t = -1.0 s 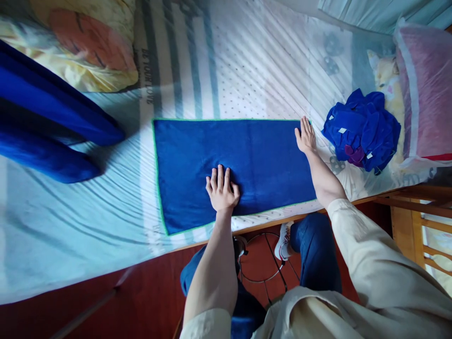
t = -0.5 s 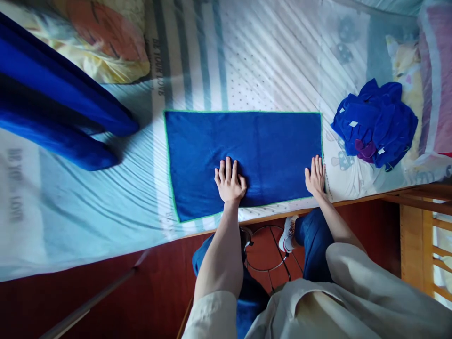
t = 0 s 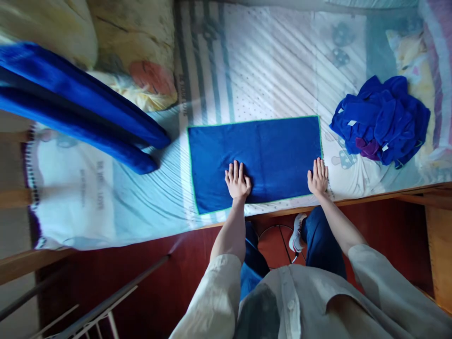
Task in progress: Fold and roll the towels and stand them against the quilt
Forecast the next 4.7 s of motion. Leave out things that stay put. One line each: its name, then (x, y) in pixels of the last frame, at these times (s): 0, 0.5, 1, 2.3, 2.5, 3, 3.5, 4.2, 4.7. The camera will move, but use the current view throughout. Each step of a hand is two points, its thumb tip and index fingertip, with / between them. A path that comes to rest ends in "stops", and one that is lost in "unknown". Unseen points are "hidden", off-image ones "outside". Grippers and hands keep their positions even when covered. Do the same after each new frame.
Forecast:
blue towel with green trim: (256, 160) (256, 160) (256, 160) (256, 163) (256, 162) (273, 166) (298, 185) (375, 245) (376, 297)
left hand: (245, 174)/(241, 161) (271, 197)/(273, 183) (272, 201)/(272, 193) (258, 120)/(262, 117) (258, 118)/(260, 118) (259, 112)/(259, 111) (245, 126)/(250, 120) unknown

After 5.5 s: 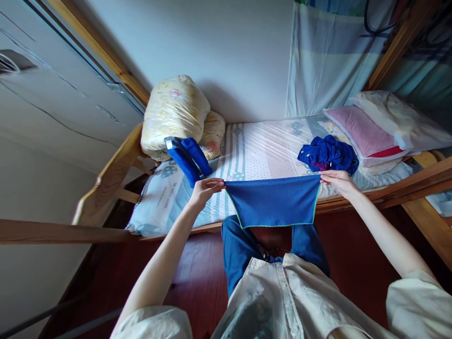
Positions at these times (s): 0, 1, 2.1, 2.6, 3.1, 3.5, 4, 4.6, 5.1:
blue towel with green trim: (273, 201) (264, 183) (264, 187) (265, 188) (264, 189) (264, 190) (264, 191) (263, 187) (263, 187)
left hand: (226, 183)/(223, 181) (240, 202)/(237, 200) (237, 208)/(234, 205) (241, 200)/(236, 200) (240, 176)/(236, 175) (237, 172)/(238, 173) (242, 175)/(241, 174) (255, 176)/(255, 171) (244, 173)/(246, 172)
right hand: (318, 176)/(319, 173) (290, 195)/(292, 194) (291, 197)/(296, 197) (289, 192)/(293, 192) (282, 171)/(285, 170) (280, 167)/(282, 167) (280, 169)/(282, 169) (267, 174)/(265, 170) (277, 166)/(276, 167)

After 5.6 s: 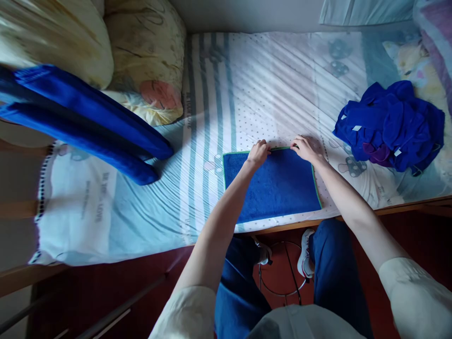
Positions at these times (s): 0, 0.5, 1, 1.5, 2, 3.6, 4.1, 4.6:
blue towel with green trim: (273, 184) (273, 184) (272, 183) (272, 183) (271, 183) (271, 182) (274, 189) (272, 194)
left hand: (268, 151)/(269, 151) (272, 151)/(270, 150) (270, 151)/(272, 151) (272, 152)/(273, 149) (259, 163)/(255, 148) (231, 216)/(232, 215) unknown
right hand: (290, 146)/(289, 148) (293, 146)/(291, 147) (294, 146)/(290, 147) (293, 146)/(289, 145) (281, 163)/(277, 153) (315, 200)/(317, 203) (320, 210)/(320, 214) (322, 209)/(318, 206)

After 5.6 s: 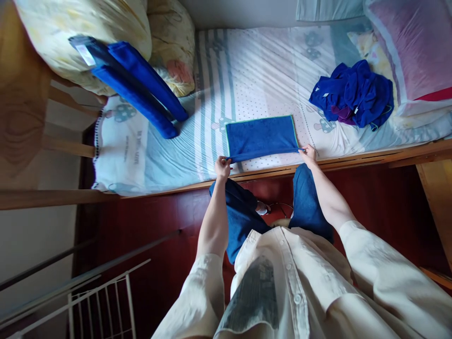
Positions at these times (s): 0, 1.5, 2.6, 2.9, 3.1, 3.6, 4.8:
blue towel with green trim: (262, 137) (262, 147) stops
left hand: (231, 159)/(228, 158) (229, 166)/(226, 162) (231, 169)/(237, 166) (228, 171)/(233, 166) (228, 169)/(230, 165) (227, 163)/(226, 162) (226, 165)/(225, 164)
right hand: (297, 150)/(299, 149) (298, 152)/(298, 151) (296, 158)/(290, 154) (298, 159)/(292, 156) (297, 155)/(293, 153) stops

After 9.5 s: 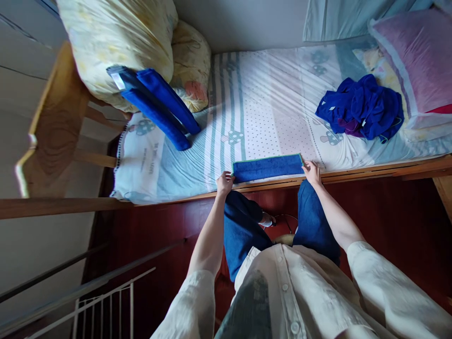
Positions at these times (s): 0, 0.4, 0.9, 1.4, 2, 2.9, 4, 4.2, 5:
blue towel with green trim: (268, 169) (268, 168) (268, 168) (268, 168) (269, 169) (268, 169) (267, 164) (259, 158) (174, 108)
left hand: (232, 177)/(231, 173) (240, 184)/(243, 172) (234, 182)/(242, 171) (234, 179)/(238, 172) (234, 172)/(233, 170) (244, 180)/(244, 178) (240, 154)/(235, 155) (235, 145)/(233, 144) (209, 140)/(201, 137)
right hand: (302, 165)/(301, 162) (296, 173)/(292, 166) (303, 171)/(293, 165) (300, 168)/(299, 164) (301, 164)/(302, 164) (302, 165)/(301, 163) (255, 162)/(252, 146) (235, 156)/(236, 151) (131, 96)/(147, 86)

